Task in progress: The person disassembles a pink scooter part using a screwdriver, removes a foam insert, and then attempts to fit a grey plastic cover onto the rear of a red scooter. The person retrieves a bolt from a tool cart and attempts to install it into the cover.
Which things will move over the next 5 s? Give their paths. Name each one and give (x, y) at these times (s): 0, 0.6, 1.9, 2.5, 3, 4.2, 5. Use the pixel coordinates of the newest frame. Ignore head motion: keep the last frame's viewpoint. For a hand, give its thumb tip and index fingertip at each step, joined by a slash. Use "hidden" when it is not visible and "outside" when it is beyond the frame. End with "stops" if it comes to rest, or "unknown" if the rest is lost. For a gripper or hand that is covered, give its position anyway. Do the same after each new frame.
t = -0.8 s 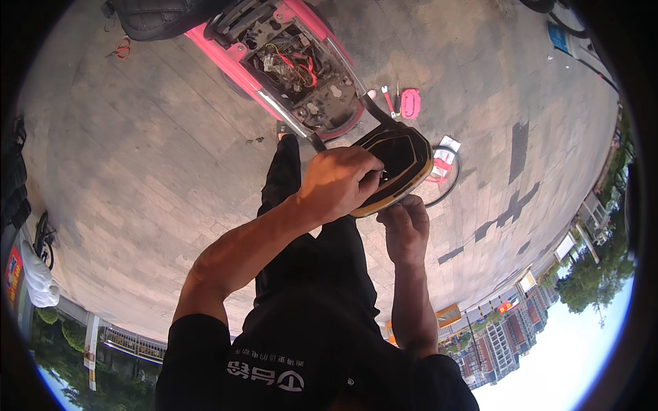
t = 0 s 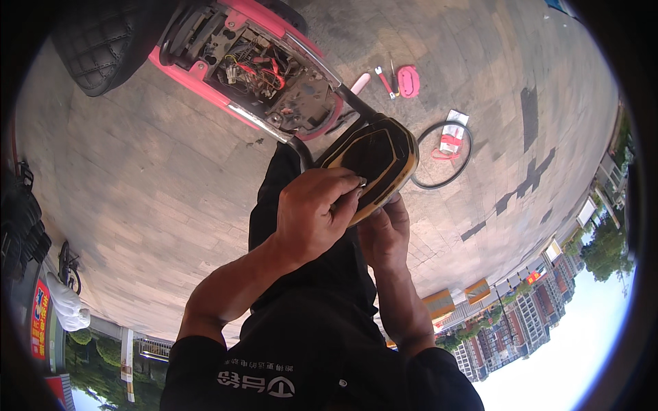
grey plastic cover with black and yellow face: (374, 164) (360, 161) (304, 142) (333, 140) (319, 136) (332, 144) (344, 148)
small metal bolt: (362, 186) (335, 171) (345, 187) (338, 200) (333, 195) (328, 194) (325, 190)
left hand: (355, 190)/(357, 179) (329, 180)/(331, 164) (291, 175)/(286, 160) (338, 211)/(303, 167) (316, 198)/(292, 164) (342, 208)/(305, 165) (352, 210)/(313, 166)
right hand: (373, 207)/(377, 193) (355, 186)/(352, 179) (344, 194)/(345, 185) (340, 213)/(336, 187) (336, 208)/(329, 190) (331, 204)/(326, 186) (324, 201)/(324, 184)

